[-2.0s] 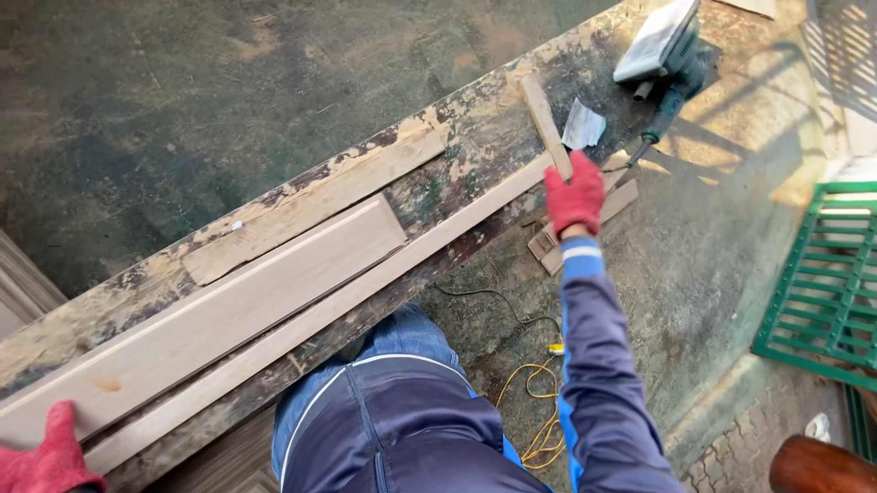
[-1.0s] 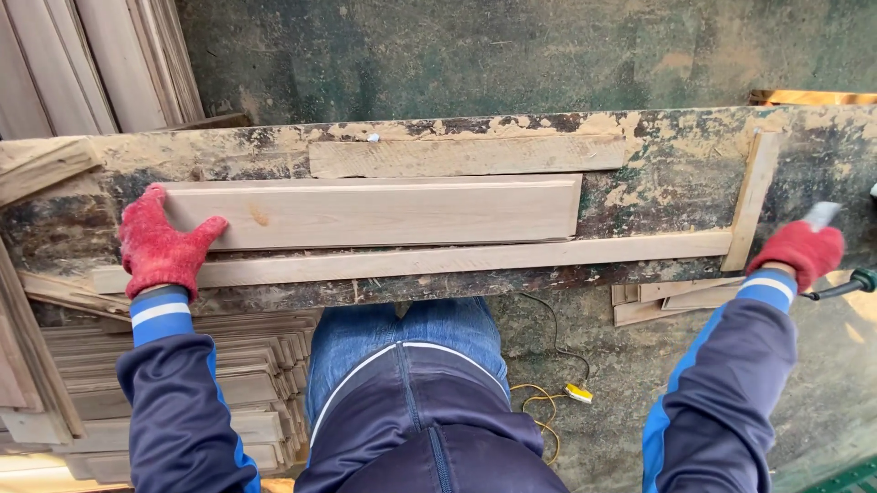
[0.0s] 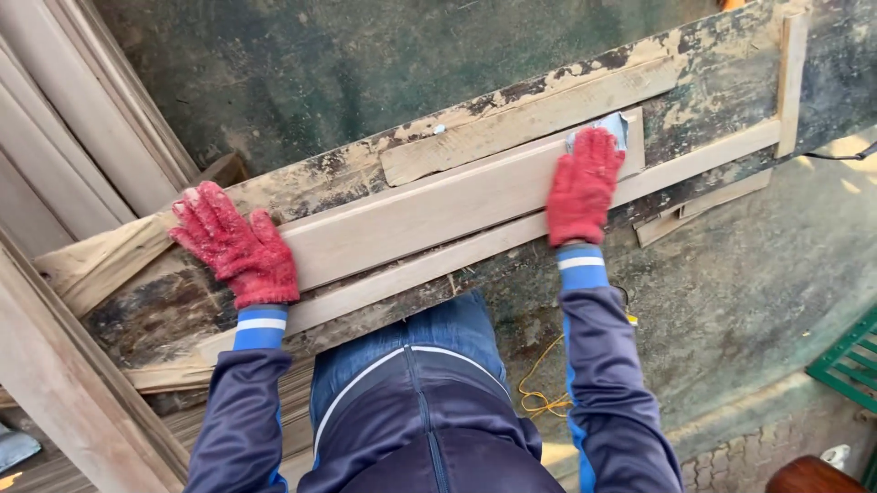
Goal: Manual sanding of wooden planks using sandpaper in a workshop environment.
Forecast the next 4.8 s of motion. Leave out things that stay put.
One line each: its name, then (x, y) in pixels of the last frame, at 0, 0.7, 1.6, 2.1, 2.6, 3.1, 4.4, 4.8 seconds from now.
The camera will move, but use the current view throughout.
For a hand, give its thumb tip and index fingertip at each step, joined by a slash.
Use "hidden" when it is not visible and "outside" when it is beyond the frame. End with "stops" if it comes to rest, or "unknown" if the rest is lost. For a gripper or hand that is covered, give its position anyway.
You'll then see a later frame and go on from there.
folded grey-blue sandpaper: (602, 133) (404, 188) (588, 123) (609, 141) (570, 155) (534, 158) (572, 143) (584, 115)
left hand: (267, 212)/(209, 185) (261, 211)/(207, 183) (295, 205)/(232, 177) (288, 210)/(227, 179) stops
right hand: (546, 164)/(562, 136) (395, 236)/(405, 210) (517, 158)/(538, 133) (537, 175)/(562, 142) (506, 197)/(532, 168) (491, 210)/(501, 189) (506, 185)/(531, 158) (552, 145)/(568, 121)

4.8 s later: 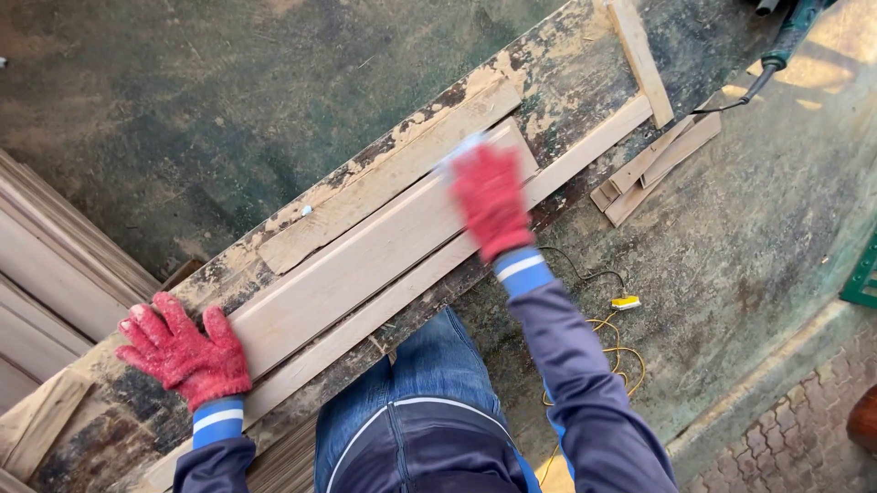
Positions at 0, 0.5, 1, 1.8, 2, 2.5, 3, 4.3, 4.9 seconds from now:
folded grey-blue sandpaper: (463, 153) (501, 139) (495, 138) (482, 158) (511, 141) (429, 197) (488, 147) (439, 225) (519, 174)
right hand: (451, 184)/(451, 162) (482, 168)/(484, 156) (471, 168)/(473, 153) (474, 189)/(470, 176) (488, 160)/(492, 157) (443, 208)/(437, 189) (473, 177)/(466, 159) (437, 250)/(447, 263) (499, 190)/(502, 185)

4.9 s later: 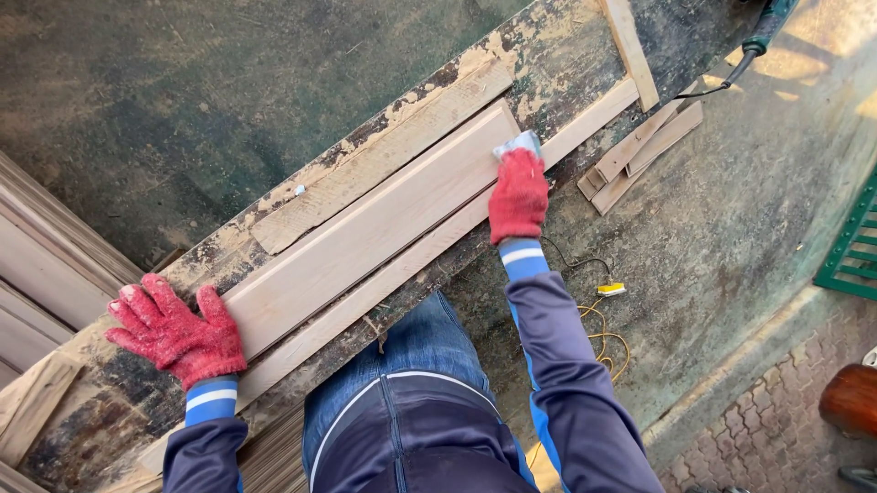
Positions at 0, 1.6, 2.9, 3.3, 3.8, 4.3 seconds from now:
folded grey-blue sandpaper: (519, 147) (503, 109) (444, 141) (363, 202) (356, 223) (349, 229)
left hand: (209, 290)/(148, 276) (209, 285)/(145, 276) (193, 294)/(119, 302) (189, 298)/(122, 298) (193, 291)/(125, 289) (198, 291)/(131, 286)
right hand: (499, 163)/(502, 158) (482, 132)/(479, 123) (428, 178)/(418, 161) (368, 230)/(355, 217) (377, 235)/(350, 230) (353, 239)/(344, 234)

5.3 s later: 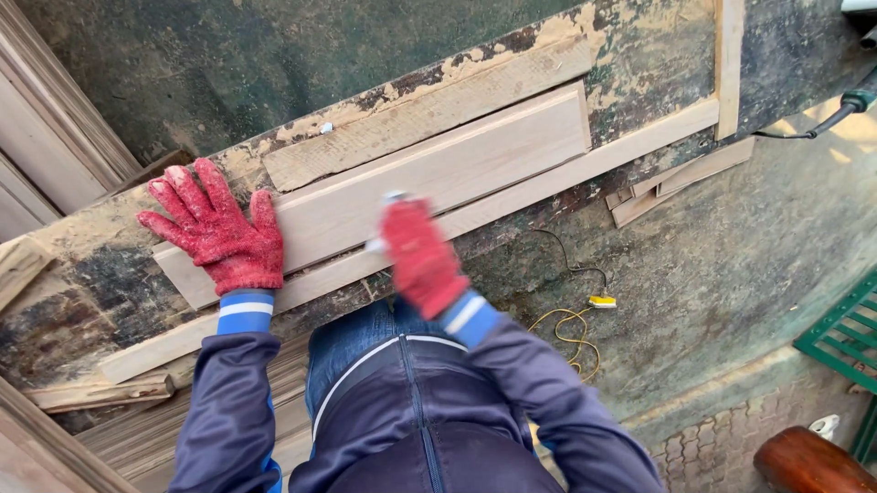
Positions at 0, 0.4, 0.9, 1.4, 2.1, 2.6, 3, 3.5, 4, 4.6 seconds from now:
folded grey-blue sandpaper: (391, 215) (538, 150) (557, 108) (577, 101) (411, 213) (526, 173) (216, 253) (365, 218) (458, 201) (340, 244)
left hand: (270, 196)/(202, 163) (271, 196)/(203, 163) (264, 200)/(195, 165) (265, 195)/(196, 161) (260, 192)/(192, 159) (211, 230)/(144, 219) (202, 253)/(157, 237) (198, 252)/(152, 239) (195, 253)/(154, 238) (192, 259)/(148, 247)
right hand: (396, 242)/(396, 212) (502, 184)/(504, 158) (526, 138)/(533, 115) (547, 133)/(557, 108) (418, 230)/(407, 217) (515, 217)/(512, 190) (253, 278)/(217, 268) (388, 237)/(355, 232) (474, 226)/(442, 214) (369, 265)/(329, 262)

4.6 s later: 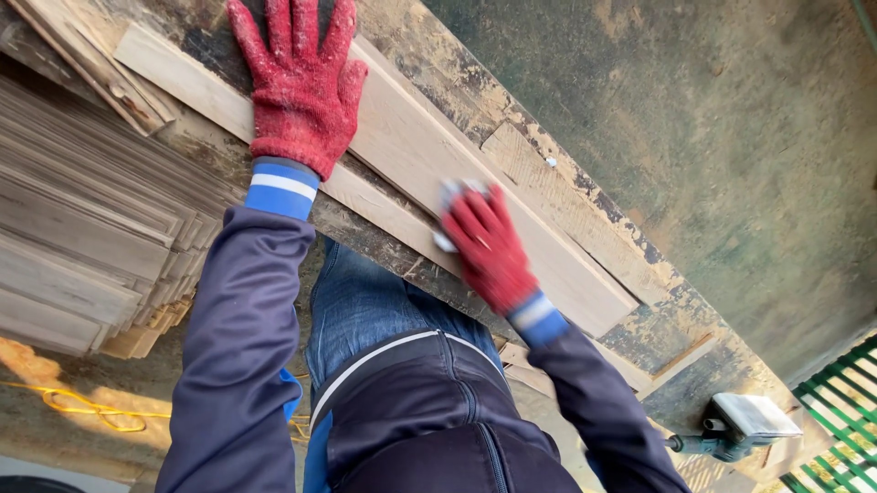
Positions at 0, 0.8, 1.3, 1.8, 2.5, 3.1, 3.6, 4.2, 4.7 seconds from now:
folded grey-blue sandpaper: (458, 207) (490, 260) (398, 175) (404, 91) (442, 146) (477, 182) (587, 262) (589, 250) (576, 285)
left hand: (363, 62)/outside (360, 64)/outside (361, 67)/outside (380, 62)/outside (385, 72)/outside (387, 83)/(391, 12) (512, 150)/(513, 85) (491, 123)/(504, 58) (490, 122)/(494, 52)
right hand: (446, 241)/(441, 210) (480, 287)/(470, 259) (385, 215)/(381, 178) (381, 143)/(389, 110) (424, 192)/(450, 156) (455, 215)/(472, 191) (557, 265)/(583, 250) (565, 268)/(576, 250) (556, 309)/(557, 283)

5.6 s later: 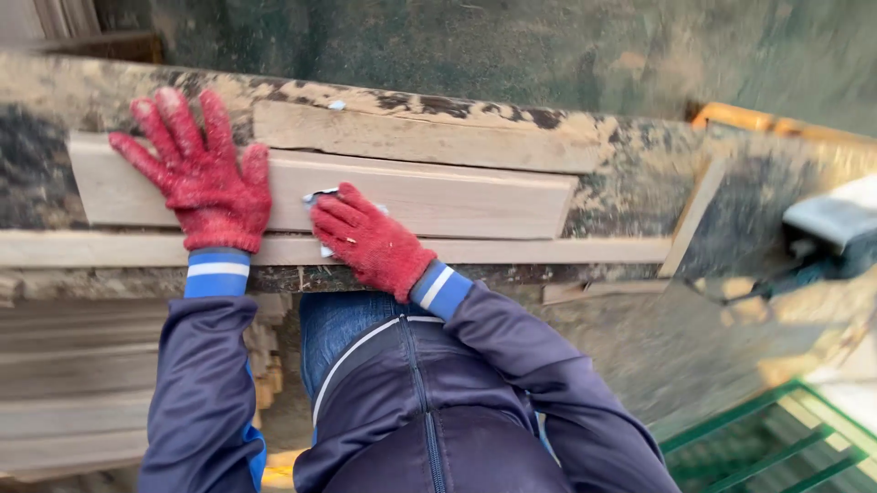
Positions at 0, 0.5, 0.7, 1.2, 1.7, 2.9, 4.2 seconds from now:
folded grey-blue sandpaper: (329, 212) (454, 194) (382, 199) (423, 223) (590, 270) (597, 262) (548, 179)
wide pale bevelled wooden plank: (336, 192) (336, 192) (336, 192) (336, 192) (378, 175) (355, 184) (356, 200)
left hand: (266, 140)/(209, 89) (291, 163)/(263, 110) (317, 170)/(290, 112) (353, 215)/(313, 128) (346, 213)/(327, 148) (377, 203)/(374, 210) (279, 162)/(239, 96)
right hand: (345, 256)/(320, 224) (429, 208)/(452, 181) (374, 221)/(383, 192) (417, 238)/(430, 216) (584, 275)/(596, 268) (582, 279)/(601, 264) (497, 190)/(517, 167)

